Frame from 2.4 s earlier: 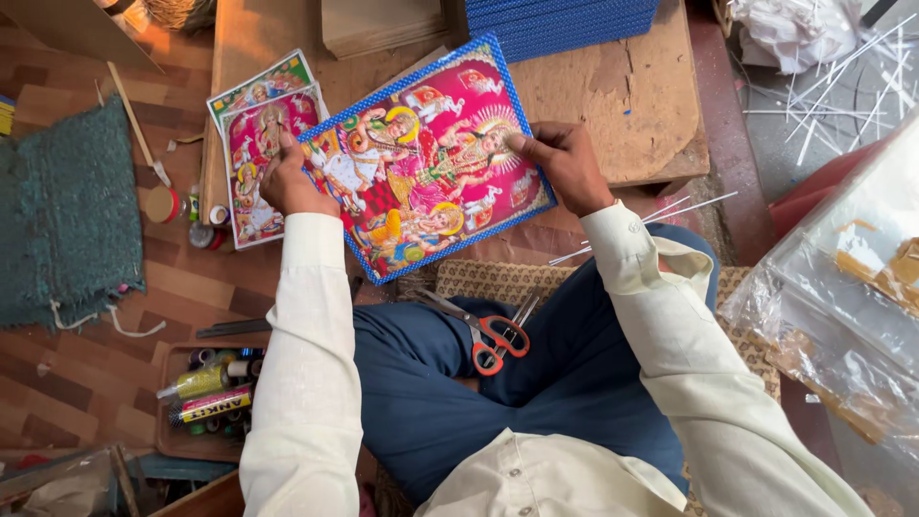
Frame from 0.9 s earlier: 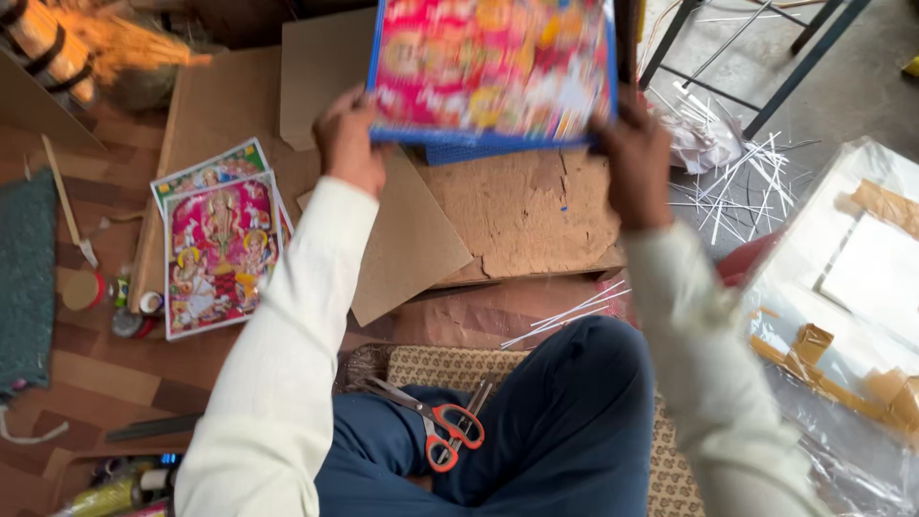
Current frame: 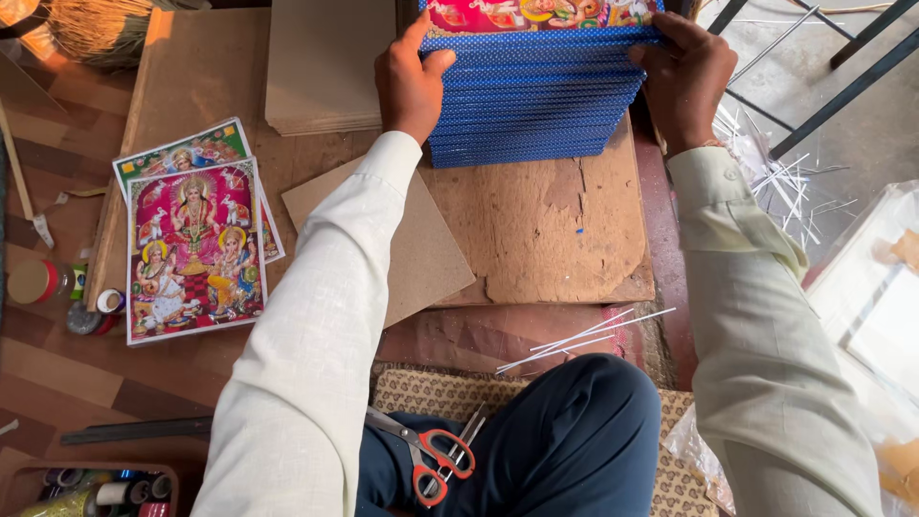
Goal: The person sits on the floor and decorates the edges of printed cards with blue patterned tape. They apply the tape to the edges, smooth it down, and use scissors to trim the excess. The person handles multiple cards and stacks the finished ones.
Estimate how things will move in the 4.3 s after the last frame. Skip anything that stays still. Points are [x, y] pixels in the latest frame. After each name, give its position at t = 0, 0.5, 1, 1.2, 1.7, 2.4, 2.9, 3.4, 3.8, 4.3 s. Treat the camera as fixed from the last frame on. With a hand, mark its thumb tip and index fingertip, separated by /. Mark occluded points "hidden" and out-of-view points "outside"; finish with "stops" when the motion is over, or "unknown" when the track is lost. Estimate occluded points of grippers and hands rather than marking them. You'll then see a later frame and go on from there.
brown cardboard sheet: [395, 241] [395, 241] [395, 241] [395, 241] [395, 241] [374, 249] stops
pink deity print with white border: [195, 251] [195, 251] [195, 251] [195, 251] [195, 251] [195, 251] [196, 271] [189, 287] [167, 325] [52, 438]
left hand: [453, 48]/[429, 4] [447, 63]/[427, 27] [450, 62]/[429, 12] [440, 72]/[420, 29] [352, 324]/[329, 309] [263, 300]/[261, 307] [218, 286]/[214, 282] [192, 300]/[183, 296] [172, 323]/[153, 322] [124, 419]/[112, 422]
right hand: [634, 48]/[656, 10] [644, 46]/[659, 31] [637, 59]/[665, 7] [638, 61]/[673, 13] [484, 297]/[488, 245] [454, 337]/[461, 302] [455, 329]/[464, 302] [465, 317]/[474, 293] [462, 320]/[473, 296] [459, 323]/[470, 298]

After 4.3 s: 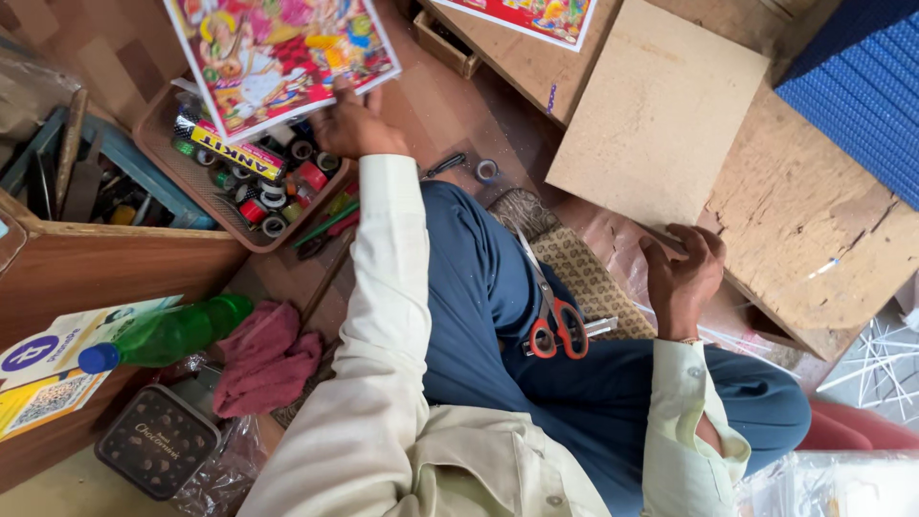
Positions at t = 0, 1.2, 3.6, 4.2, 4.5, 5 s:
pink deity print with white border: [280, 40] [314, 62] stops
green, yellow and red deity print: [528, 14] [528, 14] hidden [641, 136] stops
left hand: [336, 77]/[319, 70] [525, 61]/[509, 23] [673, 113]/[684, 101] [544, 187]/[569, 164] [549, 189]/[574, 159] [551, 188]/[569, 151]
right hand: [646, 242]/[673, 230] [644, 243]/[670, 230] [734, 227]/[714, 220] [669, 241]/[680, 232] [653, 242]/[677, 224] [659, 239]/[679, 224]

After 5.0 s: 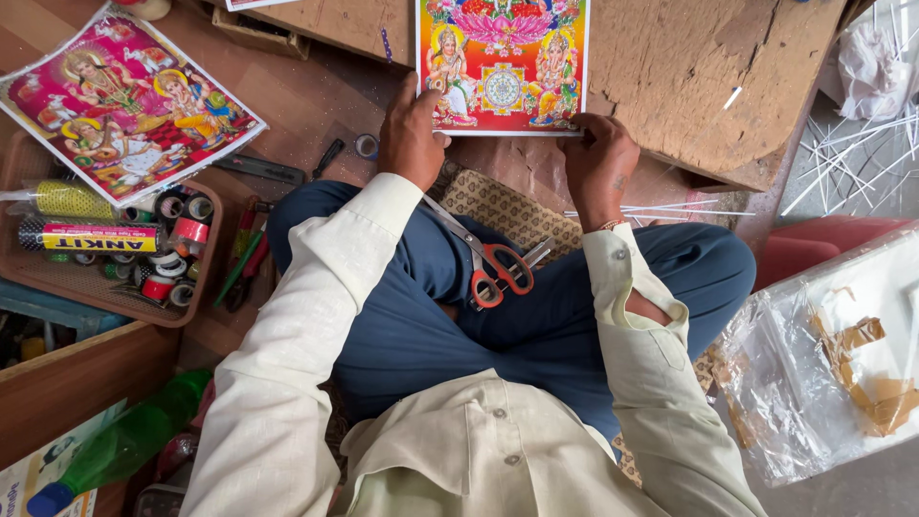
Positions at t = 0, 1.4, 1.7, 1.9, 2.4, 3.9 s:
green, yellow and red deity print: [501, 50] [464, 103] [468, 115] [448, 98] [450, 86] [430, 93]
orange-handled scissors: [480, 251] [480, 251] [480, 251] [483, 256] [469, 276] [516, 245]
right hand: [564, 142]/[576, 119] [522, 156]/[531, 121] [503, 236]/[508, 218] [485, 288]/[493, 250] [493, 282]/[473, 294] [511, 262]/[496, 254]

